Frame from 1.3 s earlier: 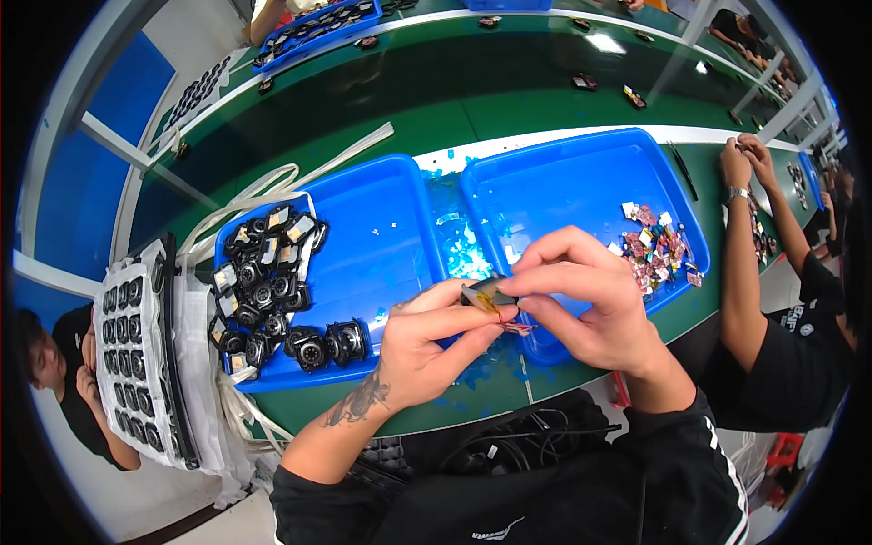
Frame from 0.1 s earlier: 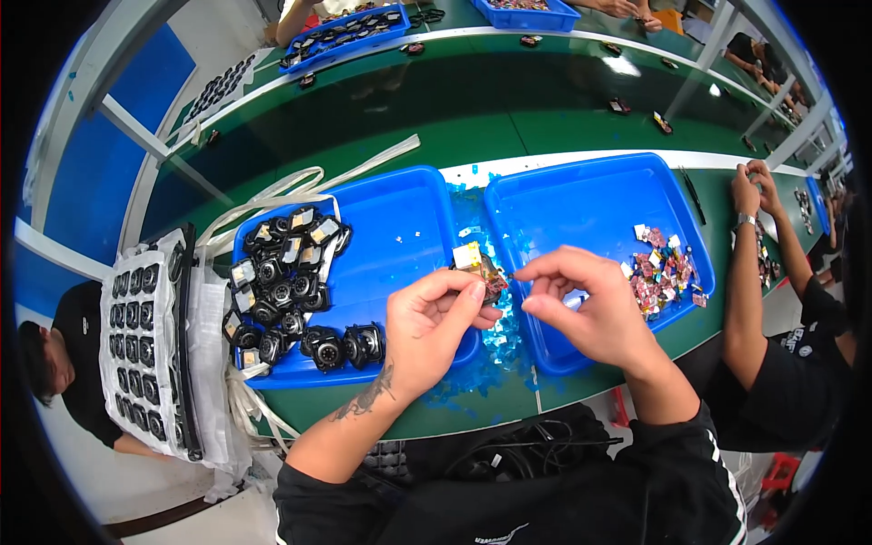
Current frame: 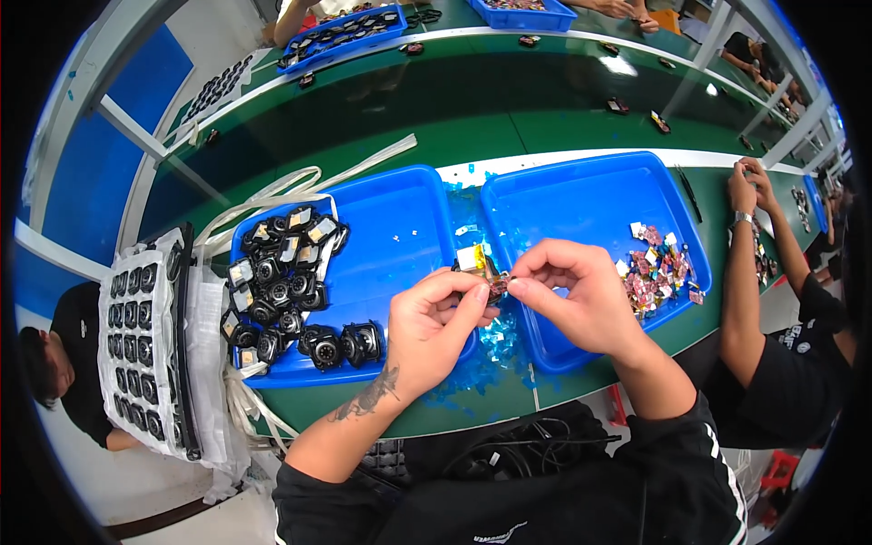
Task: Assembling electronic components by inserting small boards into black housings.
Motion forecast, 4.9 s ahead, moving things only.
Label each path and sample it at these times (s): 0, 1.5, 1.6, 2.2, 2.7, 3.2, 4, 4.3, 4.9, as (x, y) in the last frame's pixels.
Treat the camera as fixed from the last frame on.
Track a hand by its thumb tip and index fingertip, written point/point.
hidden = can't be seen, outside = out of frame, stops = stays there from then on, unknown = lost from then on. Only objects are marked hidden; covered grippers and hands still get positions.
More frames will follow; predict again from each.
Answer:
black housing with attached red board: (484, 277) (482, 194) (492, 129) (561, 119) stops
white plastic strap: (332, 215) (332, 215) (332, 215) (332, 215) (332, 215) (332, 215) (332, 215) (332, 215) (316, 229)
left hand: (481, 289)/(491, 284) (489, 291)/(446, 220) (484, 284)/(450, 218) unknown
right hand: (511, 288)/(513, 281) (500, 199)/(490, 146) (499, 137)/(501, 99) (629, 180)/(638, 151) (650, 383)/(656, 377) (626, 280)/(637, 229) (594, 262)/(593, 234) (615, 246)/(614, 237) (615, 248)/(611, 237)

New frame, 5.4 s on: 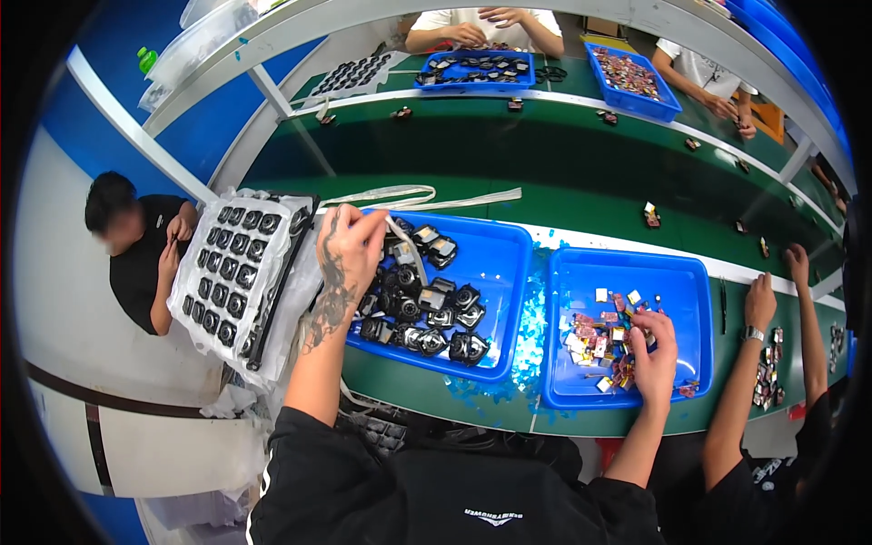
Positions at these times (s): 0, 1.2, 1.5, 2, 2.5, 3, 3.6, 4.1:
black plastic housing: hidden (357, 288) (339, 285) (446, 303) (571, 320) (535, 331) (475, 329) (506, 325)
small red circuit board with battery: hidden hidden hidden (654, 335) (604, 347) (567, 358) (548, 323) (542, 332)
white plastic strap: (394, 225) (450, 231) stops
left hand: (378, 224)/(381, 216) (365, 287)/(353, 271) (354, 282)/(344, 278) (445, 295)/(448, 278) (588, 359)/(593, 332) (554, 366)/(552, 355) (502, 349)/(500, 343) (505, 341)/(506, 293)
right hand: (637, 332)/(636, 321) (676, 337)/(680, 328) (634, 349)/(637, 338) (653, 340)/(654, 333) (613, 349)/(614, 346) (569, 350)/(567, 355) (551, 329)/(554, 320) (553, 341)/(552, 328)

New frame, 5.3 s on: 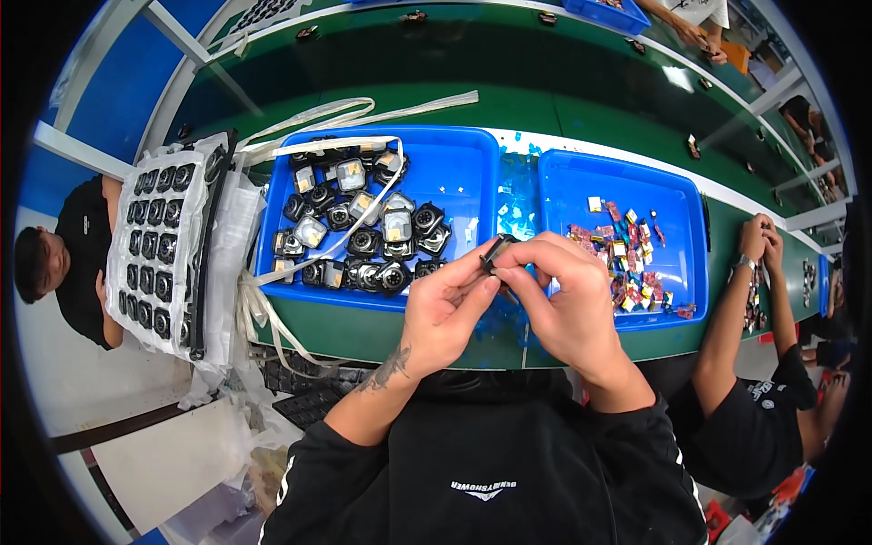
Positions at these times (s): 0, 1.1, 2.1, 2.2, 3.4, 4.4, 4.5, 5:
black plastic housing: (496, 253) (489, 265) (503, 268) (503, 267) (589, 104) stops
small red circuit board with battery: (501, 277) (510, 296) (508, 283) (508, 282) (590, 101) stops
black plastic housing: hidden hidden hidden hidden (395, 212) (495, 240) (519, 239) (500, 243)
small red circuit board with battery: hidden hidden hidden hidden hidden (617, 263) (573, 268) (542, 261)
right hand: (510, 271)/(511, 262) (527, 284)/(527, 277) (518, 284)/(542, 282) (518, 285)/(542, 282) (597, 113)/(601, 105) (622, 245)/(631, 241) (596, 251)/(607, 244) (545, 262)/(554, 256)

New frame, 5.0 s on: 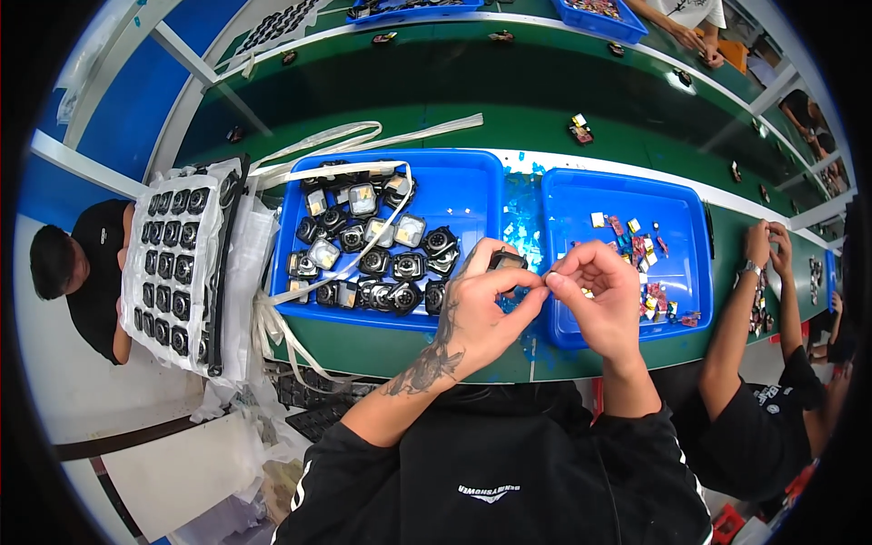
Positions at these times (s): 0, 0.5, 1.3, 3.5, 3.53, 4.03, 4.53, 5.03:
black plastic housing: (507, 263) (476, 266) (510, 264) (509, 293) (508, 293) (509, 290) (521, 189) (563, 124)
small red circuit board with battery: (548, 279) (516, 267) (509, 280) (526, 293) (525, 293) (522, 293) (524, 195) (565, 122)
left hand: (539, 296)/(537, 283) (515, 287)/(513, 282) (511, 291)/(510, 244) (509, 307)/(511, 261) (509, 307)/(512, 263) (510, 305)/(498, 265) (472, 260)/(458, 217) (438, 228)/(445, 212)
right hand: (550, 280)/(559, 274) (553, 274)/(549, 265) (521, 281)/(521, 271) (529, 305)/(543, 263) (530, 308)/(543, 264) (529, 303)/(543, 253) (538, 192)/(534, 151) (564, 133)/(567, 116)

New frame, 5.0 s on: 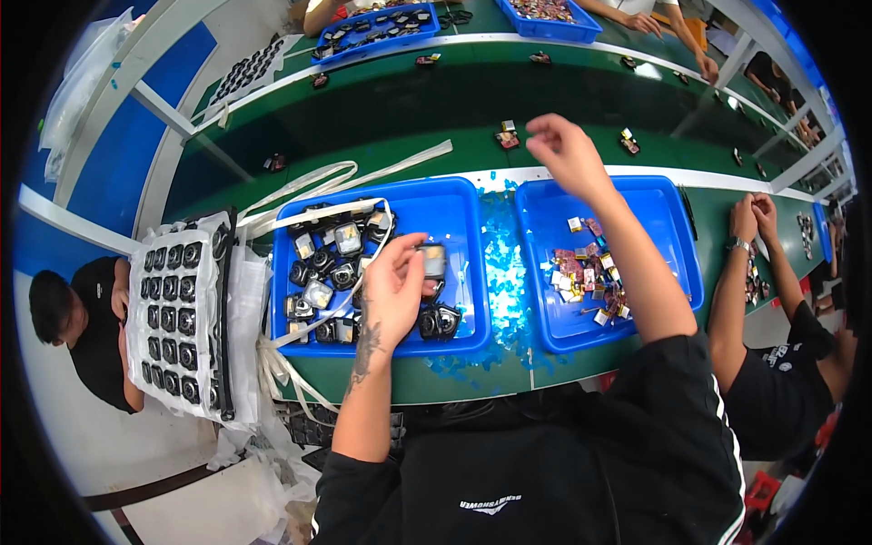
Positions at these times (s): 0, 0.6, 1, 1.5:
black plastic housing: (431, 262) (456, 296) (473, 297) (532, 286)
small red circuit board with battery: hidden (591, 227) (596, 227) (569, 291)
left hand: (421, 256)/(426, 240) (456, 292)/(449, 276) (469, 298)/(472, 275) (560, 325)/(560, 307)
right hand: (530, 145)/(531, 127) (616, 240)/(616, 228) (614, 236)/(614, 232) (575, 301)/(580, 289)

